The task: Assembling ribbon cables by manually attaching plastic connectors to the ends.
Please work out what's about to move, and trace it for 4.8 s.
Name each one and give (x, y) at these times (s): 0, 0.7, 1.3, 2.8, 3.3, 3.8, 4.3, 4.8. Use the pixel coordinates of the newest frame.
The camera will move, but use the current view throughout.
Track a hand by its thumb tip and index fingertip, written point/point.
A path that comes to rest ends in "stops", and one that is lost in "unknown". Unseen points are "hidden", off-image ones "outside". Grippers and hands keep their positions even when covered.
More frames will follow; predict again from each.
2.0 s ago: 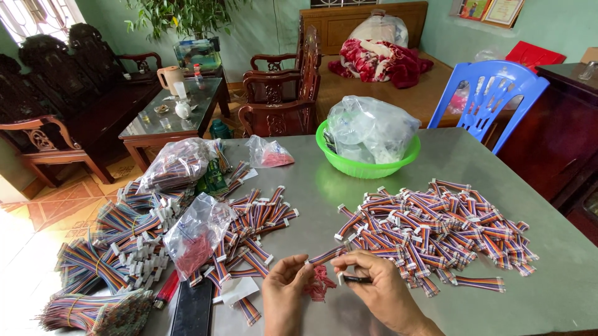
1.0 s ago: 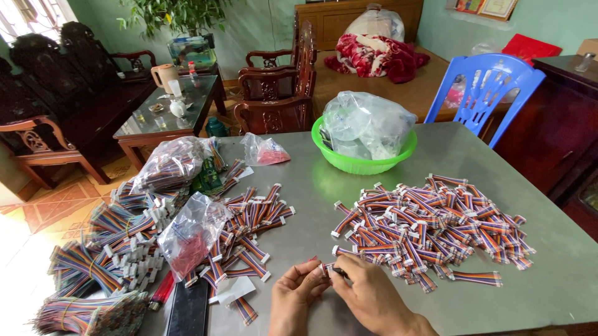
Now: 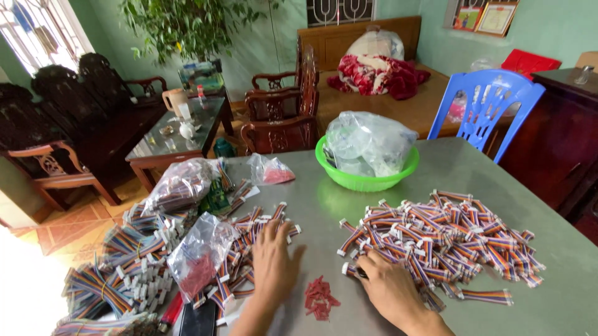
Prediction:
small black hand tool: (359, 272) (380, 256) (347, 298) (352, 301) (354, 293) (348, 295) (381, 265) (343, 293)
striped ribbon cable: (350, 270) (369, 254) hidden hidden hidden hidden hidden hidden
striped ribbon cable: hidden hidden hidden (340, 294) (343, 288) (342, 289) (367, 260) hidden
left hand: (305, 247)/(290, 222) (293, 265)/(297, 250) (307, 236)/(313, 231) (334, 291)/(339, 284) (334, 290)/(334, 284) (337, 293)/(335, 287) (298, 266)/(301, 256) (286, 255)/(305, 242)
right hand: (364, 279)/(362, 270) (374, 259)/(376, 250) (335, 308)/(339, 300) (339, 297)/(333, 282) (348, 293)/(358, 302) (346, 295)/(357, 305) (370, 270)/(374, 248) (350, 293)/(346, 291)

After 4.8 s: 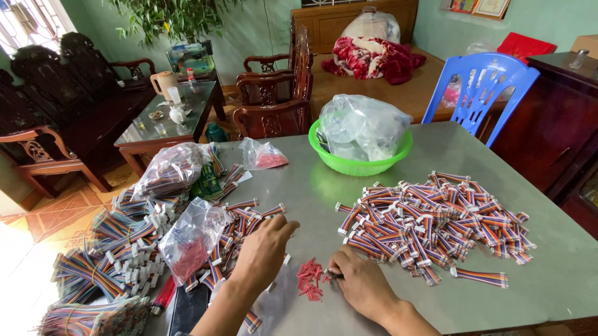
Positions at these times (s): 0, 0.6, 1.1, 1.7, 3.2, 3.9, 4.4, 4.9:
small black hand tool: (335, 274) (356, 271) (344, 279) (342, 273) (355, 262) (340, 284) (339, 275) (342, 269)
striped ribbon cable: hidden (322, 251) (332, 269) (333, 270) hidden hidden hidden hidden
left hand: (278, 238)/(297, 225) (305, 261)/(303, 253) (322, 271)/(320, 264) (324, 272)/(324, 266) (273, 225)/(278, 225) (321, 274)/(322, 267) (322, 275)/(323, 269) (321, 268)/(322, 263)
right hand: (341, 275)/(337, 272) (343, 270)/(331, 258) (330, 275)/(324, 263) (338, 273)/(350, 281) (350, 264)/(341, 258) (327, 280)/(320, 264) (336, 275)/(348, 283) (336, 279)/(336, 267)

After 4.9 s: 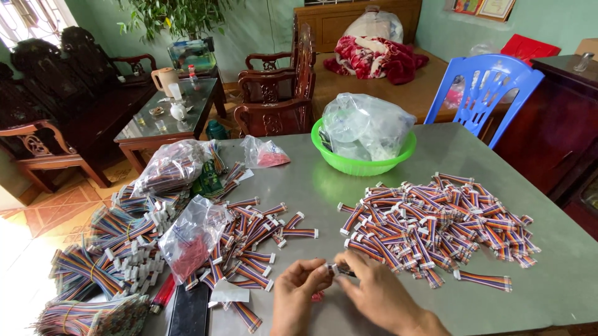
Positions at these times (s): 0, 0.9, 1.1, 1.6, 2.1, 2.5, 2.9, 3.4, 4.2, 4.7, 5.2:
small black hand tool: (345, 271) (362, 254) (360, 265) (346, 281) (345, 274) (337, 279) (339, 277) (342, 275) (361, 267) (344, 288) (347, 271)
striped ribbon cable: (299, 232) (307, 239) (309, 241) (333, 272) (334, 270) (333, 273) (357, 241) hidden hidden hidden hidden
striped ribbon cable: (292, 222) (292, 222) (292, 222) (292, 222) (292, 222) (292, 222) (292, 222) (305, 232) (323, 248) (333, 274) (333, 269)
left hand: (323, 269)/(324, 264) (285, 212)/(294, 203) (292, 234)/(294, 231) (323, 273)/(322, 266) (323, 272)/(322, 266) (328, 278)/(328, 271) (322, 246)/(327, 240) (294, 220)/(300, 217) (303, 259)/(304, 247) (322, 274)/(322, 267) (324, 271)/(326, 266)
right hand: (338, 280)/(338, 269) (356, 259)/(348, 254) (351, 271)/(338, 254) (332, 278)/(327, 266) (339, 275)/(351, 282) (338, 280)/(346, 288) (357, 253)/(364, 257) (333, 283)/(334, 272) (353, 267)/(339, 259) (337, 278)/(328, 272) (340, 272)/(354, 283)

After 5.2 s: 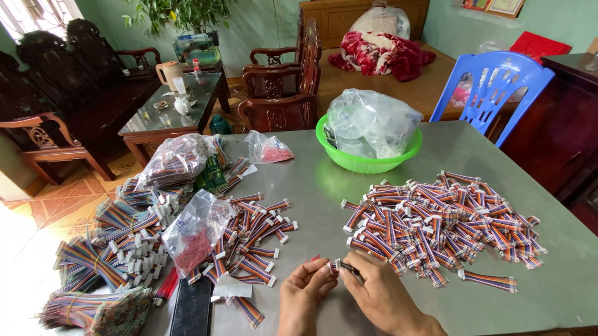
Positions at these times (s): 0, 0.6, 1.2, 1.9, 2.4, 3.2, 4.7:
small black hand tool: (349, 268) (350, 273) (343, 275) (376, 245) (347, 261) (357, 278) (340, 275)
striped ribbon cable: (335, 266) (339, 270) (335, 271) (362, 242) hidden hidden hidden
striped ribbon cable: hidden hidden hidden hidden hidden (340, 252) (335, 271)
left hand: (327, 268)/(328, 262) (329, 271)/(329, 264) (328, 273)/(327, 266) (267, 258)/(277, 243) (288, 237)/(283, 235) (321, 265)/(323, 261) (330, 274)/(329, 267)
right hand: (343, 269)/(356, 280) (345, 273)/(355, 281) (339, 276)/(352, 284) (365, 251)/(366, 227) (345, 266)/(343, 262) (346, 274)/(336, 264) (340, 277)/(349, 285)

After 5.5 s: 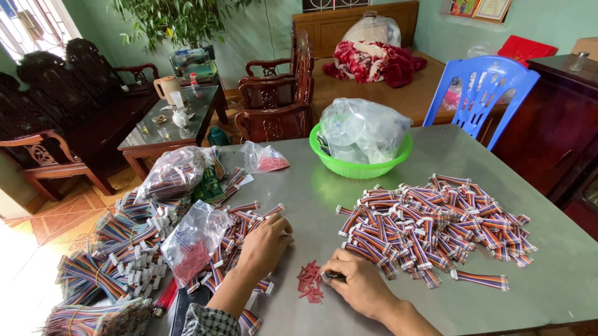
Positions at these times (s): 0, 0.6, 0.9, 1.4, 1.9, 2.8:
small black hand tool: (334, 275) (352, 272) (344, 279) (351, 267) (352, 268) (350, 273)
striped ribbon cable: hidden (281, 228) (288, 232) (302, 245) (314, 249) (327, 259)
left hand: (292, 239)/(288, 234) (277, 219)/(278, 218) (284, 245)/(286, 245) (300, 267)/(296, 259) (299, 267)/(295, 260) (307, 271)/(306, 263)
right hand: (326, 280)/(322, 276) (340, 282)/(336, 281) (344, 282)/(340, 279) (347, 270)/(328, 261) (348, 270)/(331, 262) (345, 279)/(328, 266)

